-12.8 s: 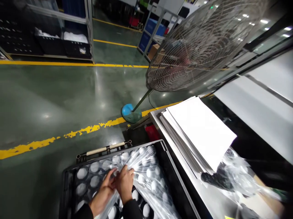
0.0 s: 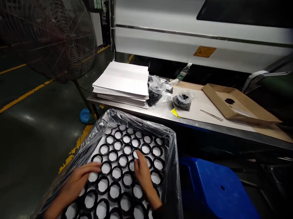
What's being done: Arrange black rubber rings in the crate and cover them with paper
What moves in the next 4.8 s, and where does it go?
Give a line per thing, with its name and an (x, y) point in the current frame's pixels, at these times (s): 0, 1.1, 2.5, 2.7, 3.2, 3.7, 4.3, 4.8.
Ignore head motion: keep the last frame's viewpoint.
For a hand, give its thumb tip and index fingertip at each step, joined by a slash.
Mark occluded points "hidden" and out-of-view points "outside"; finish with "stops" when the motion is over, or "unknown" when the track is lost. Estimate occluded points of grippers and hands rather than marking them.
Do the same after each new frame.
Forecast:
left hand: (99, 160)/(106, 157) (108, 142)/(112, 134) (107, 166)/(104, 155) (98, 170)/(97, 160) (85, 188)/(84, 177) (90, 188)/(85, 176) (83, 198)/(79, 188) (91, 186)/(87, 174)
right hand: (136, 159)/(135, 151) (115, 133)/(115, 126) (112, 144)/(107, 139) (113, 134)/(111, 129) (117, 132)/(113, 128) (123, 139)/(121, 138) (115, 138)/(112, 136) (99, 159)/(94, 155)

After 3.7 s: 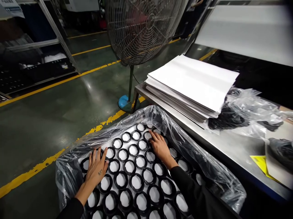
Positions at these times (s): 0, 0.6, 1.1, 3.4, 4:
left hand: (106, 160)/(107, 149) (99, 163)/(100, 154) (108, 160)/(109, 149) unknown
right hand: (153, 143)/(150, 141) (145, 137)/(143, 133) (123, 144)/(121, 138) (75, 156)/(85, 148) (140, 126)/(147, 126)

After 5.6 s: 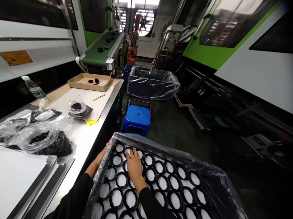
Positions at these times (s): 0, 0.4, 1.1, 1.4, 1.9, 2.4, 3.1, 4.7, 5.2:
black rubber ring: hidden hidden hidden hidden hidden hidden (139, 186) (119, 156) (123, 153)
right hand: (129, 160)/(127, 153) (127, 155)/(126, 148) (124, 155)/(124, 148) (126, 154)/(126, 146) (126, 154)/(126, 147) (120, 153)/(121, 152) (140, 191)/(131, 185) (126, 153)/(121, 150) (127, 154)/(122, 149)

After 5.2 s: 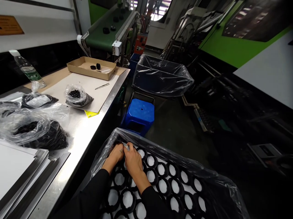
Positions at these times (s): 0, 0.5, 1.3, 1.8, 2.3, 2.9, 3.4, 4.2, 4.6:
black rubber ring: (125, 151) (127, 149) (131, 149) (124, 146) (128, 147) (120, 145) stops
right hand: (130, 153)/(124, 147) (133, 155)/(125, 144) (133, 156)/(130, 145) (126, 152)/(127, 142) unknown

